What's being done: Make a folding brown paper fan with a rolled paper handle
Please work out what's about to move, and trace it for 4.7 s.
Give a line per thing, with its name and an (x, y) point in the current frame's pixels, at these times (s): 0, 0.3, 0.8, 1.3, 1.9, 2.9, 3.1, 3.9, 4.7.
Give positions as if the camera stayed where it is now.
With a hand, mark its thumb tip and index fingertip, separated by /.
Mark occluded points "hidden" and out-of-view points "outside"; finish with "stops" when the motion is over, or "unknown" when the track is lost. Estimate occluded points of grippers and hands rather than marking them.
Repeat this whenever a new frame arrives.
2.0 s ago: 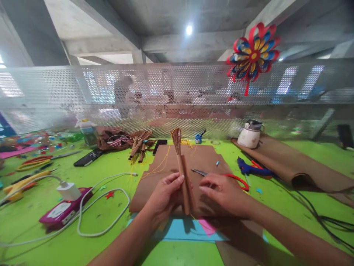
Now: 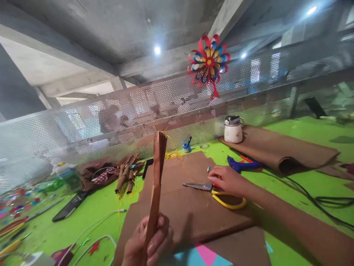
folded brown paper fan with rolled handle: (155, 196) (154, 198) (157, 192) (156, 187) (152, 191) (156, 196) (158, 200) (169, 200) (171, 205)
blue hot glue gun: (241, 166) (241, 166) (241, 166) (241, 166) (241, 166) (238, 167) (241, 156) (200, 186) (201, 183)
left hand: (157, 227)/(162, 226) (153, 224)/(160, 220) (159, 204)/(161, 199) (160, 200)/(161, 196) (156, 198)/(156, 194) (161, 202)/(162, 199) (163, 203)/(164, 202) (169, 210)/(175, 202) (172, 214)/(178, 211)
right hand: (210, 177)/(210, 182) (211, 178)/(211, 183) (213, 181)/(214, 185) (217, 176)/(218, 179) (222, 185)/(221, 186) (248, 171)/(241, 168) (245, 162)/(239, 156) (207, 187)/(199, 197) (208, 183)/(208, 200)

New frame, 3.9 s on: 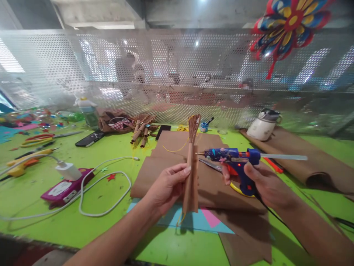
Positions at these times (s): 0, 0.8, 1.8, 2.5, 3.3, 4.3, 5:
folded brown paper fan with rolled handle: (192, 163) (196, 167) (197, 168) (196, 167) (200, 171) (200, 174) (198, 175)
blue hot glue gun: (237, 161) (239, 159) (240, 158) (238, 165) (239, 162) (241, 163) (240, 169)
left hand: (193, 171)/(197, 167) (197, 175)/(201, 175) (198, 176)/(202, 175) (197, 175)/(202, 175) (199, 176)/(206, 175) stops
right hand: (243, 165)/(227, 171) (245, 162)/(238, 176) (245, 160)/(239, 178) (242, 168)/(239, 186) (244, 164)/(237, 180) (246, 166)/(240, 183) (246, 175)/(241, 191)

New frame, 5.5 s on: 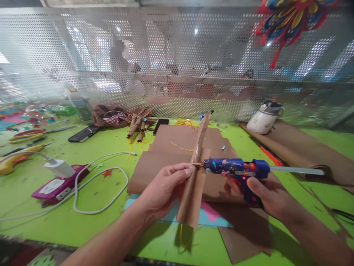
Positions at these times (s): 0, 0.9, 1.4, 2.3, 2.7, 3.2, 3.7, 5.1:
folded brown paper fan with rolled handle: (195, 167) (196, 166) (196, 162) (195, 163) (192, 161) stops
blue hot glue gun: (240, 172) (235, 172) (234, 169) (231, 173) (229, 175) (228, 176) (227, 179) (227, 175)
left hand: (195, 172)/(202, 171) (196, 175)/(204, 166) (194, 179)/(203, 167) (190, 184)/(203, 161) (188, 183)/(199, 158) (187, 183)/(199, 158) (188, 182)/(199, 157) (184, 189)/(198, 160)
right hand: (245, 179)/(239, 196) (241, 179)/(240, 197) (239, 176)/(237, 192) (236, 180)/(234, 195) (234, 183)/(234, 198) (232, 183)/(234, 201) (233, 186)/(237, 205) (231, 181)/(228, 197)

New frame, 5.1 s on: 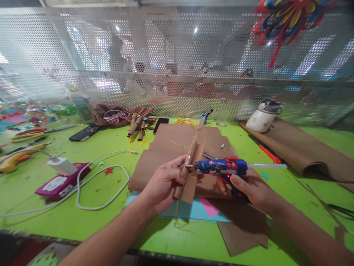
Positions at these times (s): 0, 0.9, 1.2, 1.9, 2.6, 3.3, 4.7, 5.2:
folded brown paper fan with rolled handle: (191, 158) (193, 158) (194, 157) (198, 158) (198, 158) (199, 158) (197, 158) (196, 157)
blue hot glue gun: (226, 171) (227, 170) (229, 164) (242, 154) (242, 153) (242, 153) (236, 161) (233, 168)
left hand: (184, 185)/(197, 157) (185, 186)/(200, 156) (186, 186)/(199, 157) (187, 191)/(203, 157) (187, 192)/(201, 157) (187, 192)/(202, 157) (184, 192)/(202, 159) (185, 190)/(200, 156)
right hand: (229, 176)/(226, 192) (229, 175)/(227, 191) (231, 169)/(229, 186) (243, 159)/(238, 175) (241, 161)/(238, 177) (242, 158)/(239, 174) (238, 169)/(234, 183) (237, 175)/(234, 188)

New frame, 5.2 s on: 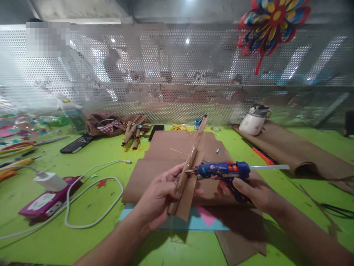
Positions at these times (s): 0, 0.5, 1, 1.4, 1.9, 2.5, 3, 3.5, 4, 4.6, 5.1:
folded brown paper fan with rolled handle: (190, 166) (180, 163) (185, 164) (191, 167) (196, 171) (200, 166) (205, 165) (208, 167) (203, 164) (202, 169) (198, 168)
blue hot glue gun: (226, 174) (224, 161) (240, 186) stops
left hand: (180, 200)/(194, 164) (176, 189)/(185, 160) (179, 198)/(192, 163) (181, 209)/(199, 174) (183, 193)/(201, 179) (196, 179)/(202, 177) (200, 183)/(200, 171) (203, 187)/(206, 175) (197, 181)/(200, 173) (201, 184)/(201, 178) (200, 182)/(201, 178)
right hand: (231, 181)/(229, 195) (224, 167)/(221, 161) (207, 165)/(202, 165) (198, 163)/(191, 163) (199, 162)/(198, 165) (198, 162)/(197, 168) (205, 159)/(202, 170) (207, 162)/(204, 170) (196, 170)/(196, 168) (200, 166)/(199, 168) (195, 171)/(194, 166)

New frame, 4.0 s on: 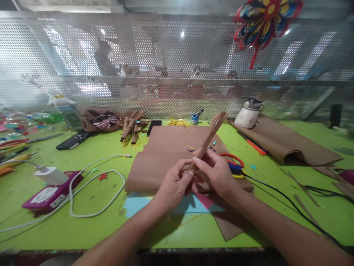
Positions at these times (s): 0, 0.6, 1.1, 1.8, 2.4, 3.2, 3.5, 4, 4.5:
folded brown paper fan with rolled handle: (201, 154) (201, 157) (197, 157) (194, 156) (197, 156) (197, 160) (200, 167) (199, 168) (201, 166)
left hand: (196, 168)/(199, 162) (200, 171)/(200, 166) (199, 168)/(200, 166) (198, 168)/(198, 164) (200, 171)/(200, 161) (193, 170)/(203, 168) (197, 175)/(205, 171) (199, 175)/(205, 172) (202, 176)/(208, 173)
right hand: (195, 159)/(195, 157) (199, 155)/(197, 158) (194, 160)/(193, 156) (193, 162)/(189, 158) (198, 156)/(189, 161) (199, 154)/(195, 157) (199, 157)/(194, 161) (197, 157)/(191, 161) (198, 154)/(191, 158)

